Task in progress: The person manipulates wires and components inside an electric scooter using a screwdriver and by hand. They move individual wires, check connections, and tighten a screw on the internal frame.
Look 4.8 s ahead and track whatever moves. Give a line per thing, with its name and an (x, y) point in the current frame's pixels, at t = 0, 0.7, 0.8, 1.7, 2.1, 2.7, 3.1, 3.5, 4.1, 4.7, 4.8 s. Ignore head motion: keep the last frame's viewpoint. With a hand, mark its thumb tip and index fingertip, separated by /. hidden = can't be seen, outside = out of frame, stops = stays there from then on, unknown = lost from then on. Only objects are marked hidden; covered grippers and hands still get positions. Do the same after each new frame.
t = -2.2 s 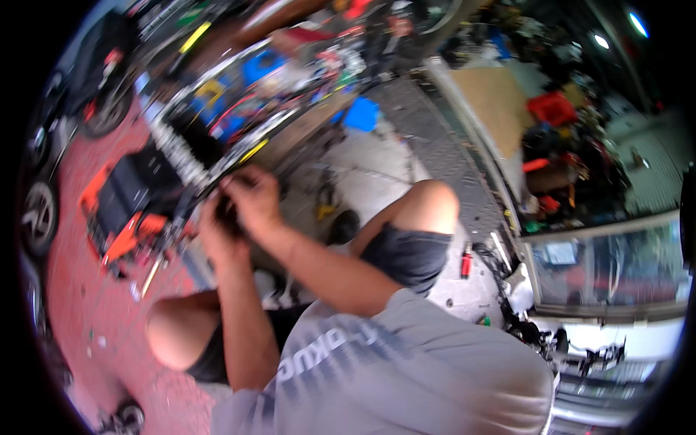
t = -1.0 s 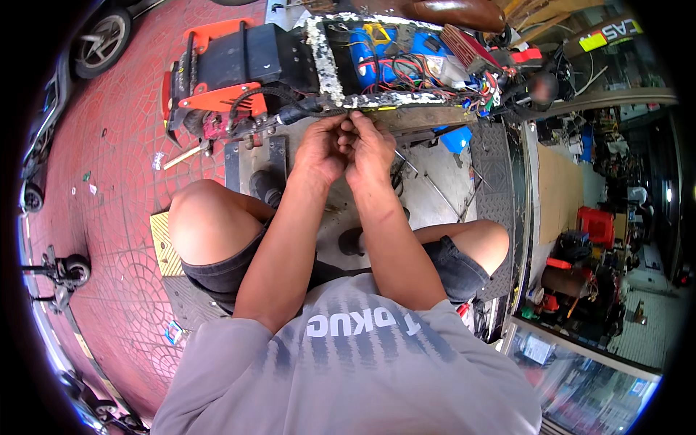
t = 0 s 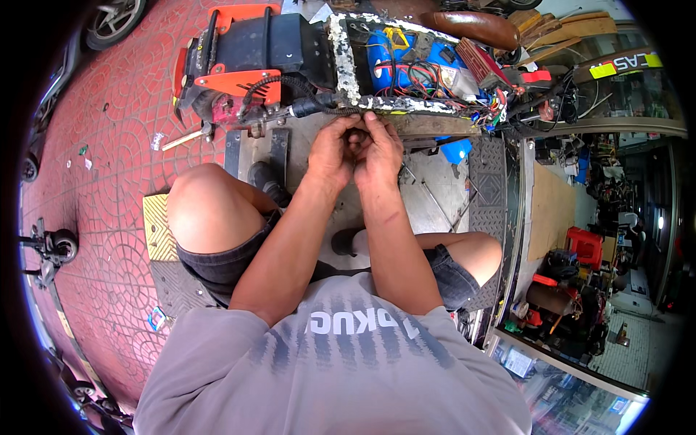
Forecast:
black scooter cable: (357, 113) (360, 113) (361, 113) (359, 113) (362, 114) (365, 114) (362, 112) (360, 104) (376, 105) (397, 105) (398, 103)
left hand: (353, 117)/(358, 117) (360, 119)/(363, 121) (361, 120)/(363, 123) (356, 119)/(362, 121) (360, 121)/(366, 120) (361, 114)/(370, 116) (358, 109)/(364, 109) (358, 105)/(361, 107) (371, 104)/(374, 103) (394, 115)/(400, 112) (389, 113)/(399, 111)
right hand: (372, 113)/(370, 117) (374, 114)/(372, 115) (374, 114)/(372, 115) (373, 114)/(373, 117) (380, 114)/(372, 116) (375, 115)/(376, 125) (373, 112)/(376, 121) (365, 105)/(371, 113) (439, 119)/(438, 126) (406, 116)/(395, 110) (408, 114)/(396, 110)

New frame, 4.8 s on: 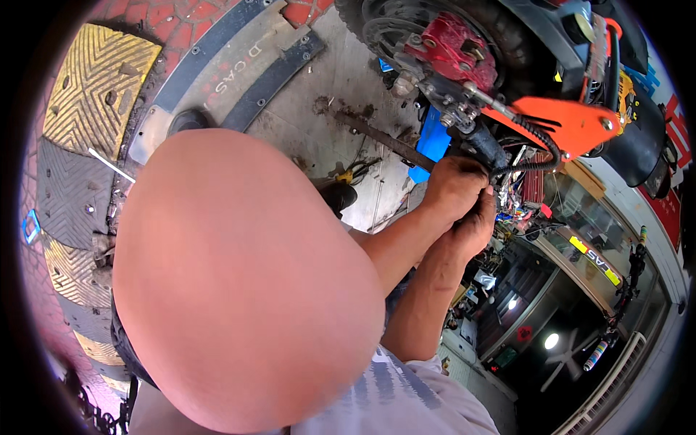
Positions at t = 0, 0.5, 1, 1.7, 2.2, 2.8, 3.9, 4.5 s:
left hand: (482, 178)/(485, 180) (479, 173)/(483, 177) (482, 194)/(497, 182) (475, 203)/(489, 180) (442, 215)/(459, 187) (438, 215)/(454, 186) stops
right hand: (489, 191)/(481, 174) (492, 193)/(480, 179) (501, 185)/(491, 168) (504, 188)/(489, 183) (509, 184)/(494, 179) (508, 182)/(495, 177) stops

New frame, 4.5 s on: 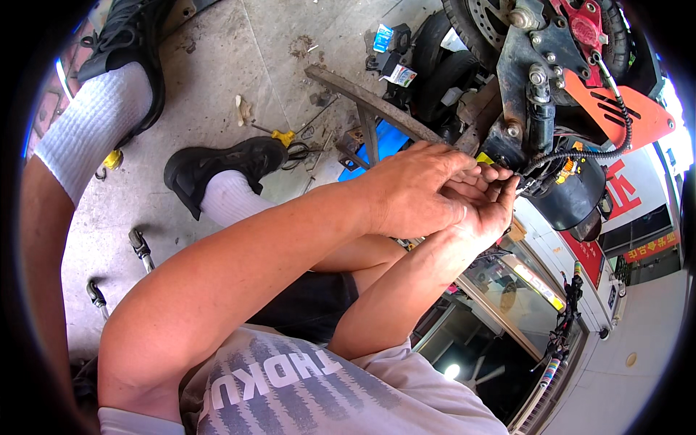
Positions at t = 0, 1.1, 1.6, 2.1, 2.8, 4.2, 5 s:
black scooter cable: (519, 174) (523, 139) (507, 119) (518, 109) (512, 121) hidden hidden
left hand: (452, 209)/(471, 167) (555, 236)/(557, 223) (525, 185)/(530, 191) (529, 168)/(530, 177) (523, 175)/(527, 185) (537, 92)/(534, 89) unknown
right hand: (518, 181)/(508, 174) (501, 146)/(499, 140) (500, 129)/(502, 119) (511, 128)/(512, 117) (495, 144)/(504, 137) unknown

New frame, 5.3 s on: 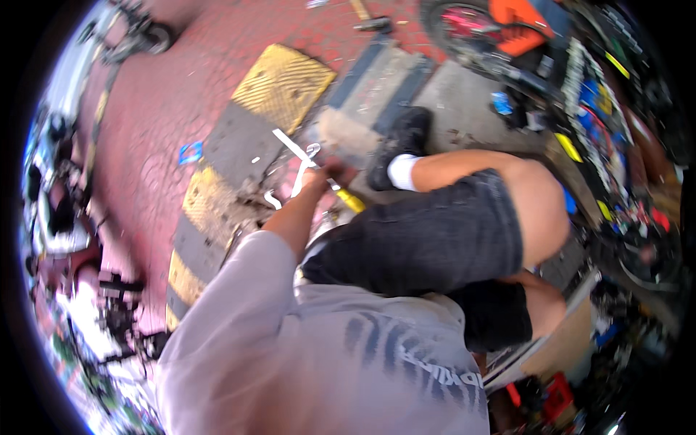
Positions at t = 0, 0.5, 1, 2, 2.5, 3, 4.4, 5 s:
long yellow-handled screwdriver: (323, 177) (338, 147) (614, 285) (526, 239) (523, 238) (522, 247) (520, 247) (525, 266)
black scooter cable: hidden (530, 82) (530, 82) (554, 111) (562, 115) stops
left hand: (331, 166)/(326, 171) (325, 138)/(321, 146) (633, 274)/(615, 277) (550, 126)/(550, 128) (543, 133)/(548, 149) (552, 165)/(542, 175) (558, 159)/(545, 177) (559, 106)/(578, 99)
right hand: (474, 330)/(470, 326) (580, 371)/(580, 360) (560, 348)/(573, 326) (486, 303)/(480, 301) (489, 298)/(474, 297) (498, 304)/(470, 298) (483, 323)/(470, 294) (478, 313)/(502, 303)

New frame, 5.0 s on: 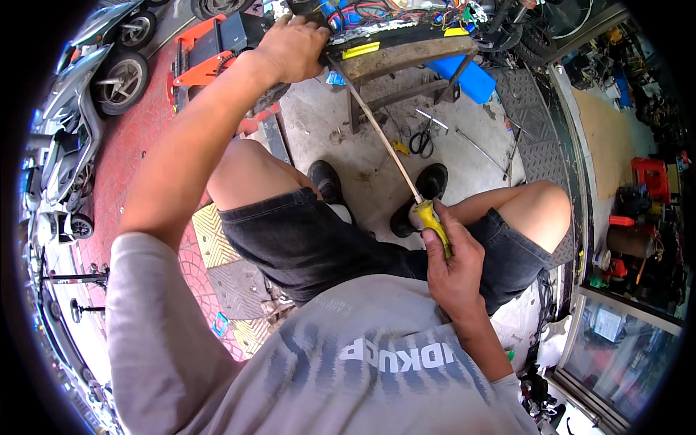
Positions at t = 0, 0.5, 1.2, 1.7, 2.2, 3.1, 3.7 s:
long yellow-handled screwdriver: (399, 166) (400, 173) (555, 289) hidden hidden hidden hidden
black scooter cable: (324, 54) (324, 55) hidden hidden (332, 49) (331, 30) (351, 6)
left hand: (319, 51)/(319, 29) (319, 60)/(320, 42) (334, 60)/(319, 43) (327, 63)/(319, 50) (329, 62)/(329, 45) (331, 34)/(323, 30) (367, 8)/(356, 18)
right hand: (428, 232)/(439, 204) (440, 224)/(425, 215) (562, 283)/(556, 277) (495, 259)/(488, 264) (554, 21)/(553, 19) (392, 27)/(395, 24) (465, 19)/(462, 14)

